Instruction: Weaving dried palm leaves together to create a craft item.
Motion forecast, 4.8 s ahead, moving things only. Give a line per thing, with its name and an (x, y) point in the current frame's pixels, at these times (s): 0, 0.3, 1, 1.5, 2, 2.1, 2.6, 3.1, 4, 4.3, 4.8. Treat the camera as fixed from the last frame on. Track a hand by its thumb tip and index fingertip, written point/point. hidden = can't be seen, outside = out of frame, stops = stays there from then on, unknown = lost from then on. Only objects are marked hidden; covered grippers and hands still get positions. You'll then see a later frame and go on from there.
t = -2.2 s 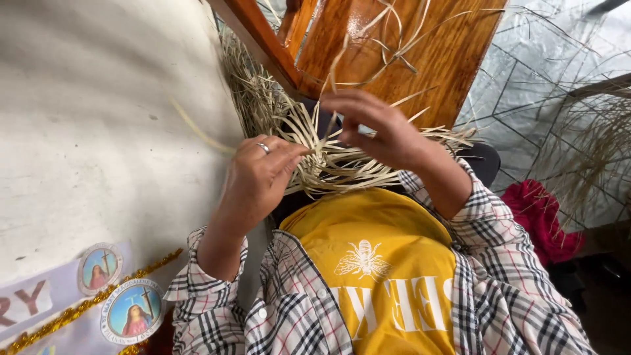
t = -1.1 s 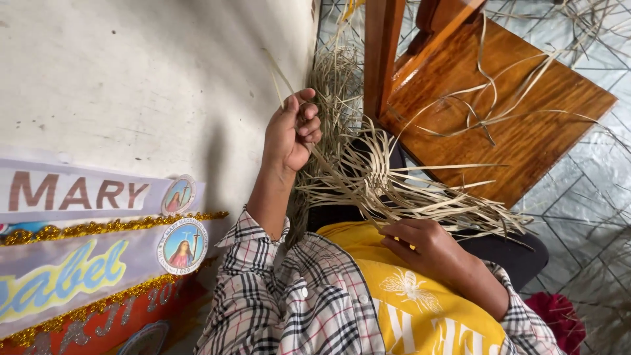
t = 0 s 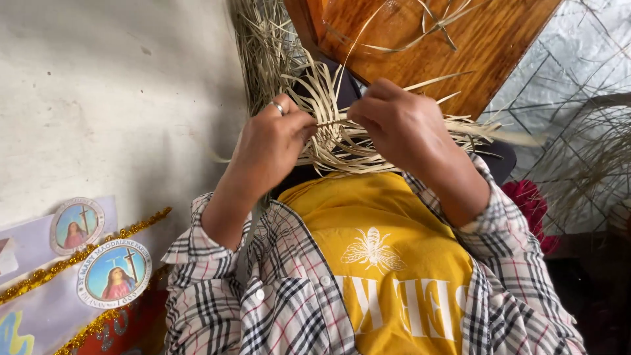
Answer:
partly woven palm leaf piece: (327, 136) (328, 135) (326, 138) (324, 139) (325, 141) (325, 141) (326, 143) (325, 145) (329, 146) (325, 145) (339, 149)
dried palm leaf strip: (332, 122) (328, 123) (327, 131) (325, 131) (323, 133) (324, 132) (325, 134) hidden hidden hidden hidden
left hand: (312, 126)/(311, 130) (318, 127)/(315, 129) (310, 131)/(315, 132) (312, 132)/(314, 129) (313, 138)/(314, 133) (312, 135)/(314, 131) (317, 141)/(316, 136) (318, 136)/(323, 136) (315, 132)/(319, 137) (320, 133)/(324, 140) (332, 152)/(327, 150)
right hand: (358, 115)/(358, 115) (343, 120)/(338, 111) (342, 128)/(338, 125) (341, 128)/(338, 126) (339, 128)/(336, 128) (340, 127)/(336, 129) (343, 123)/(337, 128) (319, 129)/(327, 133) (342, 140)/(354, 130) (325, 162)/(333, 163) (348, 123)/(346, 129)

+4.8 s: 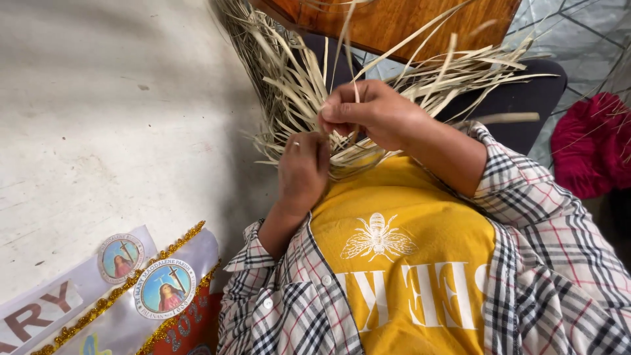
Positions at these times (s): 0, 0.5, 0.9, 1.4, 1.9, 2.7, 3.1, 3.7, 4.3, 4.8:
left hand: (327, 143)/(322, 143) (320, 135)/(316, 148) (310, 128)/(309, 138) (316, 131)/(314, 142) (320, 135)/(316, 141) (318, 131)/(317, 135) (314, 134)/(316, 132) (311, 137)/(314, 127) (322, 125)/(322, 131) (323, 119)/(310, 142)
right hand: (326, 114)/(328, 119) (316, 128)/(326, 114) (329, 162)/(328, 152) (325, 156)/(349, 163) (333, 117)/(336, 120) (324, 125)/(327, 122) (332, 155)/(330, 143) (333, 138)/(336, 133) (347, 150)/(339, 146) (336, 137)/(334, 129)

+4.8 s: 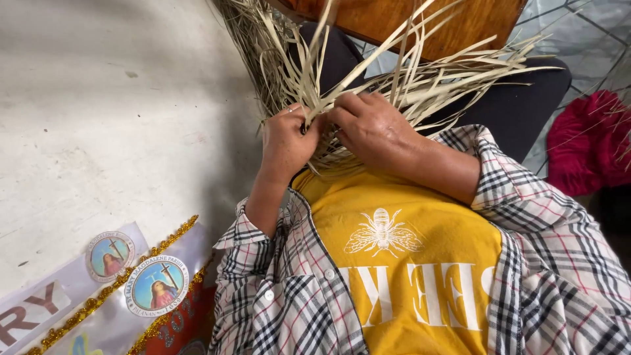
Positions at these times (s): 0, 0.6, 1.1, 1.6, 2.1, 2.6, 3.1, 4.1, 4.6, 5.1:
partly woven palm leaf piece: (321, 130) (317, 134) (308, 142) (308, 137) (301, 138) (310, 137) stops
dried palm leaf strip: hidden hidden hidden hidden outside (402, 8) (422, 9) (368, 30) (319, 116) (284, 141)
left hand: (323, 111)/(310, 135) (310, 119)/(301, 143) (210, 87)/(224, 90) (322, 128)/(307, 136) (314, 142)/(292, 124) (340, 102)/(354, 89) (388, 31)/(388, 32) (258, 88)/(266, 79) (327, 140)/(332, 124) (206, 79)/(214, 64)
right hand: (337, 130)/(334, 121) (322, 165)/(332, 145) (337, 166)/(345, 167) (321, 171)/(336, 161) outside outside outside outside (331, 120)/(326, 127) (350, 193)/(348, 190)

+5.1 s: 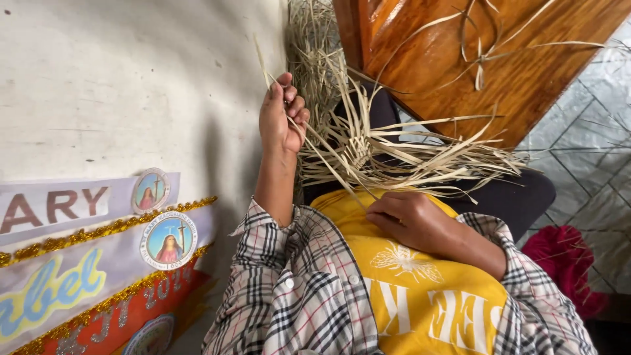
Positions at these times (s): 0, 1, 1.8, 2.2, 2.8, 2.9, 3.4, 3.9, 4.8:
dried palm leaf strip: (320, 158) (390, 147) (387, 134) (378, 147) (351, 131) (367, 143) (345, 136) (357, 146) (355, 149)
left hand: (273, 84)/(287, 76) (378, 153)/(386, 142) (368, 155)/(371, 162) (364, 153)/(365, 149) (261, 96)/(260, 92) (235, 95)/(239, 90) (299, 125)/(307, 122) (350, 147)/(349, 150) (349, 153)/(350, 149)
right hand: (372, 217)/(369, 215) (400, 150)/(400, 147) (413, 108)/(403, 114) (393, 144)/(385, 129) (396, 147)/(396, 153) (392, 153)/(393, 157) (380, 146)/(384, 147) (366, 145)/(366, 142) (365, 148)/(363, 146)

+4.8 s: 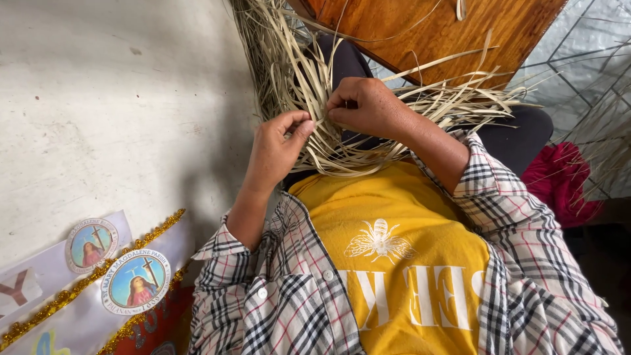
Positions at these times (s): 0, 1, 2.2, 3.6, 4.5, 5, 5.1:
partly woven palm leaf piece: (321, 130) (325, 133) (336, 137) (337, 136) (339, 129) (336, 135) (337, 137)
left hand: (312, 125)/(314, 120) (316, 124)/(320, 118) (325, 125)/(327, 127) (319, 115)/(317, 125) (327, 113)/(322, 124) (323, 106)/(310, 128) (328, 120)/(313, 133)
right hand: (331, 116)/(329, 114) (324, 139)/(331, 132) (341, 109)/(339, 116) (333, 144)/(336, 134) (351, 124)/(349, 108) (338, 150)/(340, 148) (342, 155)/(339, 147)

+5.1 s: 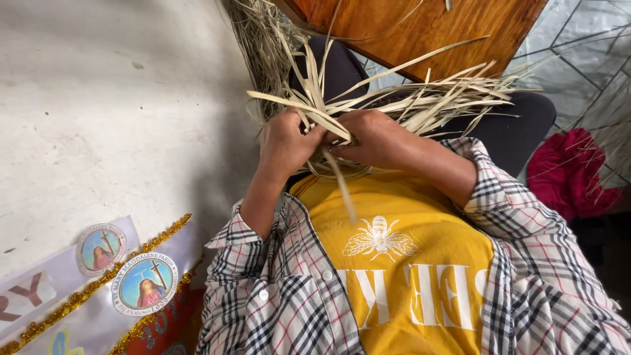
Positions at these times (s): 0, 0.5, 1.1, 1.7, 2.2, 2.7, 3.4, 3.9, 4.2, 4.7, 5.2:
dried palm leaf strip: hidden hidden hidden outside (400, 20) (393, 13) (363, 74) (326, 170) (234, 149) (295, 166) (286, 152)
left hand: (321, 120)/(308, 134) (312, 126)/(303, 125) (213, 90)/(154, 53) (303, 87)/(308, 63) (393, 42)/(415, 8) (353, 41)/(356, 19) (311, 110)/(320, 96) (322, 178)/(318, 172) (259, 178)/(236, 152) (246, 108)/(259, 103) (198, 91)/(205, 85)
right hand: (337, 153)/(334, 145) (331, 180)/(337, 159) (343, 147)/(349, 145) (422, 11)/(409, 4) (422, 8)/(421, 12) (422, 9)/(422, 4) (448, 4)/outside (344, 170)/(333, 174) (362, 145)/(353, 150) (341, 218)/(353, 215) (377, 218)/(371, 220)

